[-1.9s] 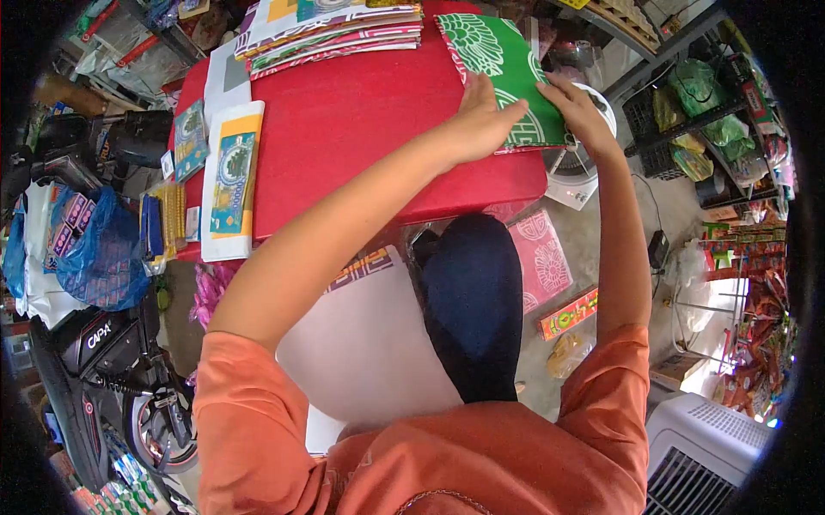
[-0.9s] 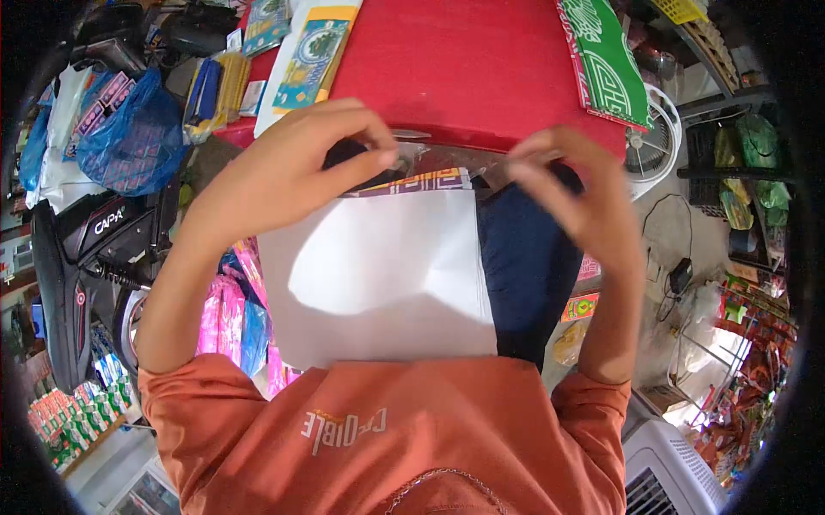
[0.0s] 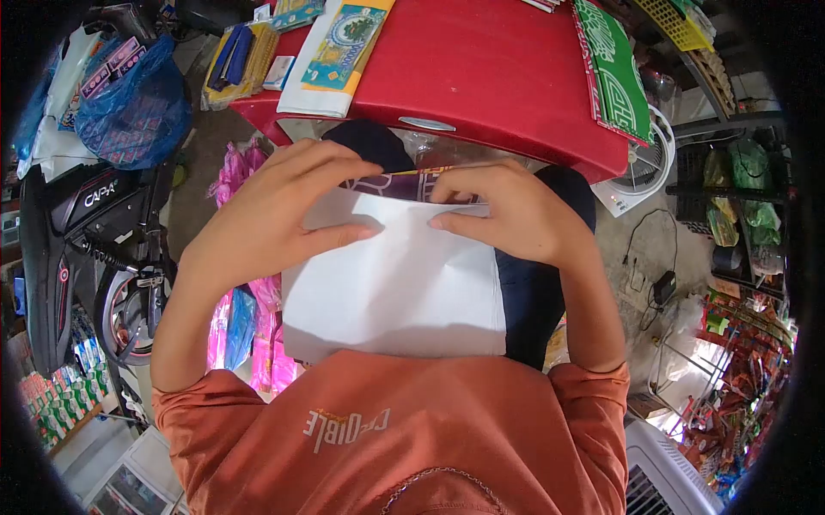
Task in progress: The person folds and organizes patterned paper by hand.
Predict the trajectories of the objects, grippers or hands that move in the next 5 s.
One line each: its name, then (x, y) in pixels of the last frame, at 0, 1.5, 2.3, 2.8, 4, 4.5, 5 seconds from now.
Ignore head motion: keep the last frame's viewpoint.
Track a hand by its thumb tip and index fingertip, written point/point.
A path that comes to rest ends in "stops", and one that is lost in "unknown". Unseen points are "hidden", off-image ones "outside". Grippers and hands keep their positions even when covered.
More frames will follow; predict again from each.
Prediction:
large white paper sheets: (393, 277) (422, 90) (495, 81) (483, 53) (497, 54) (493, 66) (493, 71)
left hand: (363, 237)/(365, 183) (218, 34)/outside outside outside outside outside (431, 3)/outside
right hand: (441, 226)/(446, 206) (621, 93)/(598, 83) (600, 2)/(594, 8) (598, 15)/(600, 20) (619, 21)/(595, 20) (599, 35)/(590, 26) (585, 51)/(584, 26)

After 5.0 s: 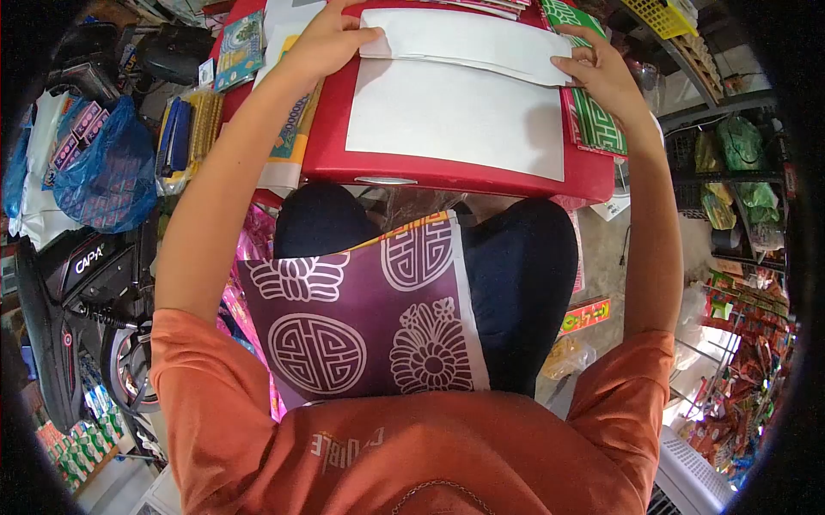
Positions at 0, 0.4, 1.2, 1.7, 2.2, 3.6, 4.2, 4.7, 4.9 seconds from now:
large white paper sheets: (460, 90) (460, 92) (457, 106) (430, 96) (433, 101) (446, 104) (450, 104) (454, 121) (454, 121)
left hand: (375, 34)/(365, 3) (375, 42)/(384, 10) (357, 66)/(374, 28) (301, 33)/(319, 6) (307, 18)/(343, 14) (378, 43)/(380, 56) (371, 10)/outside (370, 79)/(399, 52) (377, 89)/(403, 63)
right hand: (557, 62)/(553, 32) (542, 68)/(551, 30) (530, 90)/(553, 59) (548, 82)/(536, 59) (536, 64)/(554, 30) (569, 34)/(572, 33) (592, 48)/(585, 34) (566, 105)/(557, 85) (562, 112)/(549, 91)

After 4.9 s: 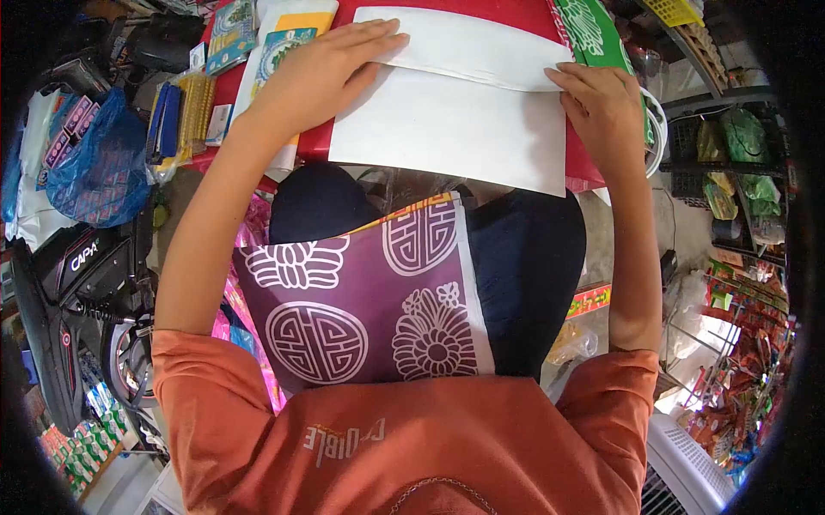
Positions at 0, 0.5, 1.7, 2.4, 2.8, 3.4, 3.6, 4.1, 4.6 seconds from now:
large white paper sheets: (458, 98) (455, 95) (460, 90) (453, 88) (452, 85) (436, 80) (436, 81) (444, 83) (449, 88)
left hand: (376, 65)/(404, 38) (389, 87)/(397, 48) (401, 87)/(392, 45) (408, 92)/(381, 47) (413, 95)/(389, 48) (424, 106)/(414, 63) (421, 106)/(413, 64) (434, 108)/(432, 64) (440, 109)/(442, 63)
right hand: (570, 91)/(556, 70) (562, 105)/(549, 80) (526, 126)/(550, 91) (528, 125)/(549, 95) (530, 122)/(551, 86) (457, 121)/(453, 71) (457, 120)/(453, 70) (459, 118)/(456, 74) (457, 118)/(468, 70)

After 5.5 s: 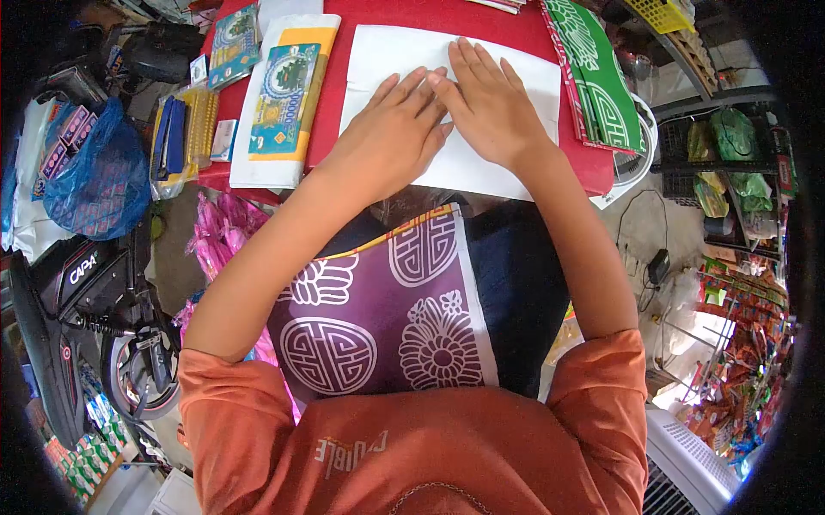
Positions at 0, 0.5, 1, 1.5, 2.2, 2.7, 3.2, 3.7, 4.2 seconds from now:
left hand: (442, 129)/(443, 91) (442, 129)/(441, 89) (470, 91)/(481, 47) (444, 78)/(429, 34) (392, 70)/(357, 24) (406, 72)/(370, 31) (436, 111)/(415, 58) (431, 90)/(399, 45) (448, 72)/(419, 24)
right hand: (438, 84)/(460, 45) (438, 79)/(459, 38) (453, 55)/(498, 16) (444, 67)/(491, 19) (441, 71)/(481, 23) (441, 74)/(476, 26) (444, 76)/(474, 28) (451, 75)/(476, 27) (465, 79)/(475, 29)

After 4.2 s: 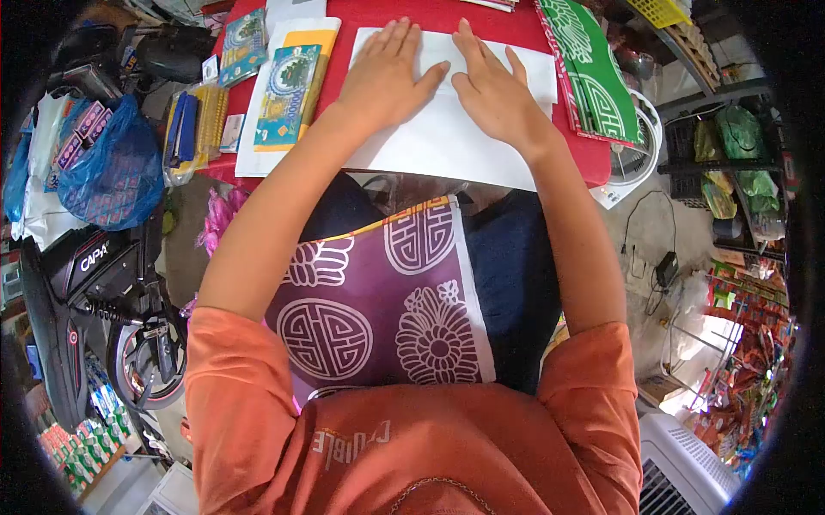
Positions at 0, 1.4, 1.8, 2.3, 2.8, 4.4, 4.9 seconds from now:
large white paper sheets: (446, 103) (450, 106) (444, 105) (449, 105) (436, 36) (442, 92) (445, 84)
left hand: (443, 68)/(415, 24) (439, 70)/(403, 21) (443, 50)/(427, 16) (452, 48)/(434, 32) outside (409, 16)/(394, 6) (388, 13)/(369, 10)
right hand: (459, 75)/(467, 26) (479, 72)/(502, 37) (514, 45)/(532, 17) (551, 34)/(565, 10) (630, 48)/(564, 23) (533, 58)/(535, 45) (552, 53)/(564, 48)

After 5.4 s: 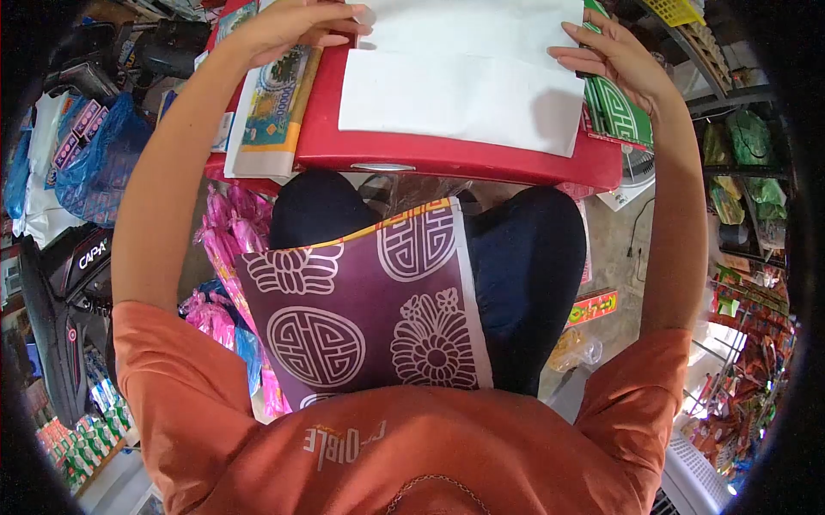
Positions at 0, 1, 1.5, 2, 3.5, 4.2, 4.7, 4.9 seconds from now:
large white paper sheets: (464, 67) (453, 66) (448, 72) (446, 88) (442, 88) stops
left hand: (361, 11)/(358, 16) (354, 14)/(359, 0) (358, 19)/(351, 14) (339, 70)/(369, 47) (412, 145)/(416, 85) (418, 155)/(412, 82) stops
right hand: (570, 29)/(568, 12) (580, 36)/(569, 30) (562, 36)/(566, 12) (568, 89)/(545, 61) (548, 136)/(542, 109) (546, 145)/(539, 113) stops

